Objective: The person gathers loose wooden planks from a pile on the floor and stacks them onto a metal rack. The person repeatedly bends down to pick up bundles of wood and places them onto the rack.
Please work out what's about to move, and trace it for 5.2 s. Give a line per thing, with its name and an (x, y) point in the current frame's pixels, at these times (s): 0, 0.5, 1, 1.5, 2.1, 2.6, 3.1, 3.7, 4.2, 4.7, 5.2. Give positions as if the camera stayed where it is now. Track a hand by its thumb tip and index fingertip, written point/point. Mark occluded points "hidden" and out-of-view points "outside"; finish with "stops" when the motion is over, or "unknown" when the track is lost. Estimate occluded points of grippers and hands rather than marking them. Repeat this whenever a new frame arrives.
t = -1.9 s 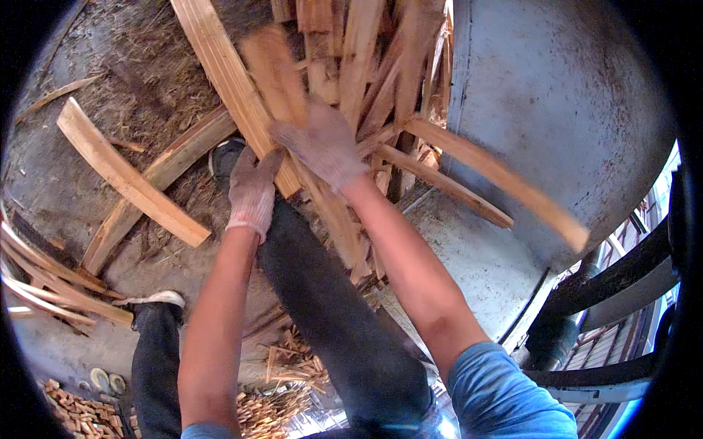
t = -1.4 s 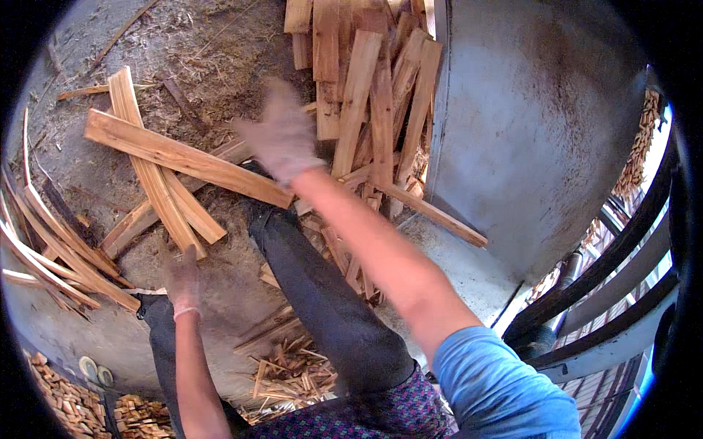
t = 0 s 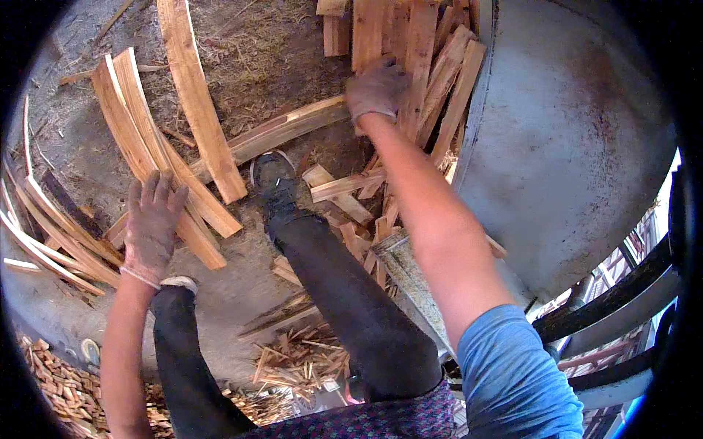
bundle of light wooden planks: (156, 159) (122, 179) (122, 179) (150, 177) (140, 192) stops
reddish wooden plank: (148, 165) (111, 188) (111, 188) hidden hidden hidden hidden hidden hidden hidden hidden
speckled pale wooden plank: hidden (317, 65) (310, 54) (309, 47) (227, 181) (176, 238) (141, 269) (100, 312) (116, 315) (142, 311) (134, 316)
smooth pale wooden plank: hidden hidden hidden hidden (198, 156) (148, 237) (126, 238) (103, 240) stops
left hand: (168, 221)/(176, 199) (262, 143)/(267, 137) (228, 223)/(217, 210) (157, 195)/(130, 186) (224, 215)/(240, 216) (163, 253)/(176, 248) (154, 289)/(161, 284) (141, 324)/(137, 305) (144, 335)/(149, 314) (161, 343)/(160, 319) (162, 339)/(161, 315)
right hand: (340, 78)/(384, 56) (298, 175)/(313, 152) (259, 112)/(270, 111) (215, 130)/(260, 96) (221, 242)/(244, 214) (206, 290)/(207, 265) (200, 318)/(207, 292) (197, 359)/(178, 332) (196, 365)/(189, 337) (207, 364)/(205, 342) (208, 372)/(212, 352)

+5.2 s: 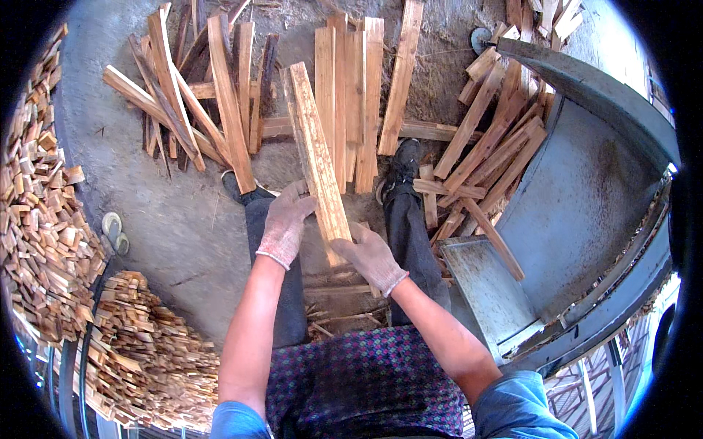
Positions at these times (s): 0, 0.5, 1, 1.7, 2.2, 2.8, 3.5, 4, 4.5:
speckled pale wooden plank: (319, 162) (317, 152) (390, 204) outside outside outside outside (451, 434) (403, 414)
left hand: (314, 197)/(316, 184) (298, 204)/(303, 197) (287, 336)/(276, 318) (225, 360)/(211, 321) (385, 341)/(378, 311) (225, 313)/(222, 286) (162, 288)/(164, 271) (213, 283)/(214, 262) (289, 283)/(287, 260)
right hand: (334, 243)/(337, 234) (340, 241)/(348, 230) (399, 273)/(394, 268) (407, 433)/(402, 404) outside/(452, 437) outside outside (441, 434)/(416, 432) (404, 407)/(399, 405)

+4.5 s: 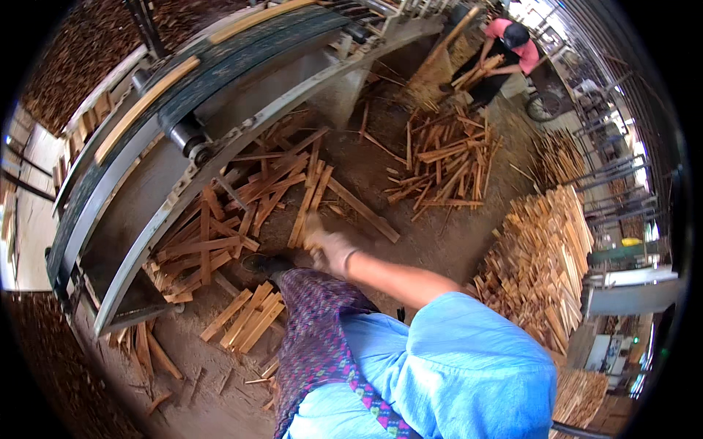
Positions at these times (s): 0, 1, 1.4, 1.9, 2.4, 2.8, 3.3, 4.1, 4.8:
brown wooden plank: hidden hidden (181, 269) (204, 238) (203, 238) (205, 259) (237, 321) (239, 324) hidden
bunch of wide wooden planks: hidden hidden hidden hidden hidden hidden (201, 273) (209, 276) (238, 312)
left hand: (277, 366)/(277, 363) (352, 396)/(353, 397) (357, 370)/(359, 367) (290, 296)/(292, 293) (278, 297)/(280, 293) (280, 296)/(281, 292) (258, 313)/(260, 320) (219, 272)/(218, 280) (278, 313)/(282, 317)
right hand: (311, 234)/(311, 243) (286, 280)/(282, 259) (240, 271)/(225, 250) (216, 240)/(200, 225) (220, 244)/(209, 228) (222, 248)/(211, 241) (241, 319)/(239, 307) (222, 272)/(223, 270) (253, 297)/(252, 285)

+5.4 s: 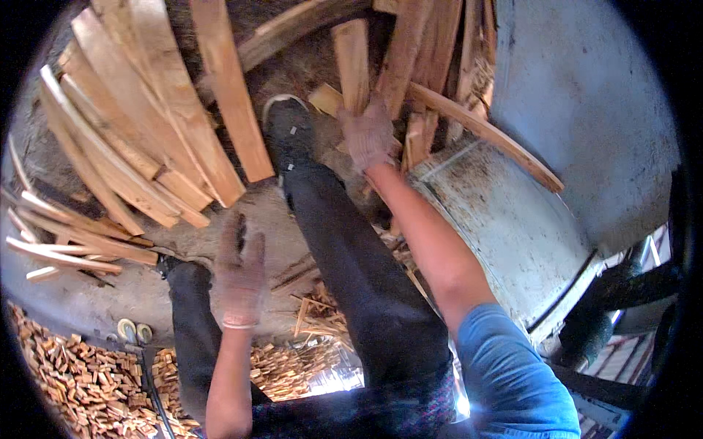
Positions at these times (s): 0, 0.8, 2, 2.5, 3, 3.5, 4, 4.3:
rough wooden plank: (354, 71) (239, 64) hidden hidden hidden hidden hidden hidden
pair of rough tan planks: hidden hidden (163, 43) (104, 118) (138, 103) (138, 103) (138, 103) hidden
thin bark-edged wood strip: hidden hidden hidden outside outside (189, 138) (107, 253) (82, 276)
long orange-brown plank: (489, 134) (489, 134) (489, 134) (489, 134) (489, 134) (495, 136) (266, 75) (135, 117)
left hand: (253, 237)/(236, 213) (146, 228)/(143, 214) (212, 96)/(214, 78) (99, 123)/(109, 121) (140, 149)/(106, 141) (229, 143)/(234, 141) (140, 237)/(145, 226) (82, 252)/(89, 250)
right hand: (348, 110)/(376, 100) (214, 79)/(243, 59) (232, 100)/(268, 58) (89, 82)/(136, 27) (303, 13)/(327, 2) (463, 129)/(476, 117) (342, 114)/(358, 99) (180, 55)/(220, 25)

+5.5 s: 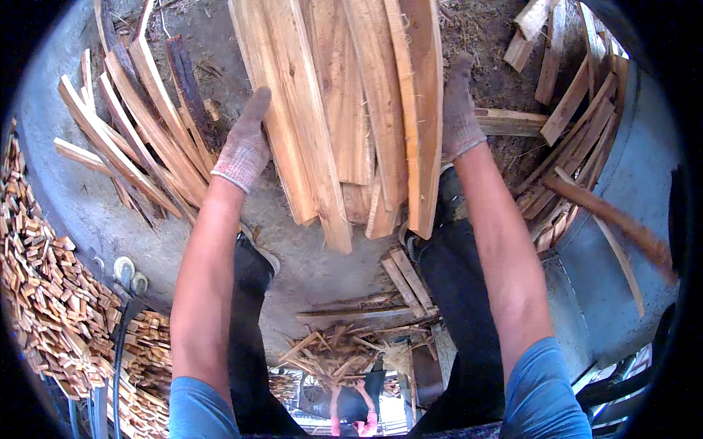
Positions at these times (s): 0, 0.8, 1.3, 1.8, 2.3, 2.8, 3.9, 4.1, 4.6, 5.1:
bundle of light wooden planks: (343, 110) (351, 146) (358, 268) hidden hidden hidden hidden hidden hidden hidden
narrow brown wood slat: hidden (513, 105) (513, 105) (513, 105) (513, 105) (513, 105) (513, 105) (513, 105) (513, 105) (455, 126)
narrow pale wood slat: hidden hidden hidden hidden hidden hidden (572, 253) (572, 253) (556, 206) (526, 141)
left hand: (266, 86)/(276, 87) (290, 133)/(302, 119) (303, 383)/(306, 319) (92, 427)/(71, 376) unknown
right hand: (457, 55)/(409, 65) (440, 91)/(398, 100) (467, 255)/(412, 248) unknown

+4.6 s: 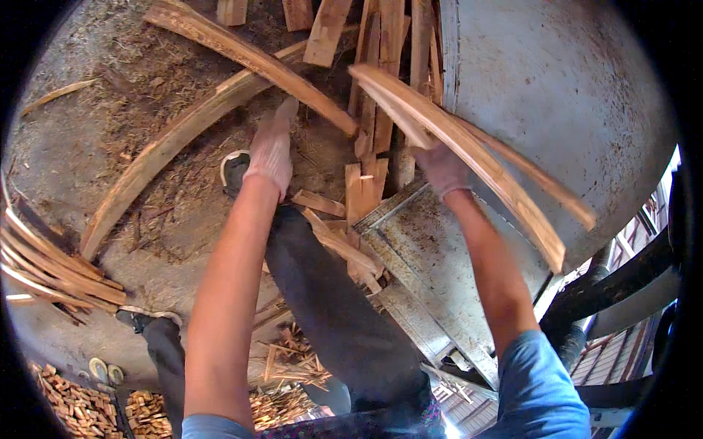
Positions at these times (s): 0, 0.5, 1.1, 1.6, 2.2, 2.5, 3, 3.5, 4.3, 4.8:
narrow brown wood slat: (255, 60) (167, 132) (66, 241) hidden hidden hidden hidden hidden hidden hidden
narrow pale wood slat: (406, 123) (263, 85) (69, 214) (23, 281) (34, 279) (32, 260) hidden hidden hidden hidden
thin wood strip: hidden hidden (346, 25) (277, 86) (54, 263) (52, 249) hidden hidden hidden hidden
pair of tan wood slats: hidden hidden hidden hidden hidden hidden hidden (338, 165) (294, 95) (103, 186)
left hand: (294, 110)/(290, 109) (215, 155)/(219, 167) (111, 261)/(112, 256) (77, 308)/(68, 302) (60, 305)/(63, 304) (72, 303)/(58, 302) (121, 267)/(110, 256) (210, 254)/(203, 238) (231, 219)/(214, 197) (116, 186)/(116, 182)
right hand: (412, 150)/(428, 142) (277, 131)/(296, 123) (286, 57)/(332, 36) (250, 167)/(267, 154) (107, 329)/(99, 285) (263, 161)/(288, 122) (301, 169)/(316, 135) (341, 162)/(368, 154) (273, 112)/(313, 79) (142, 123)/(202, 46)

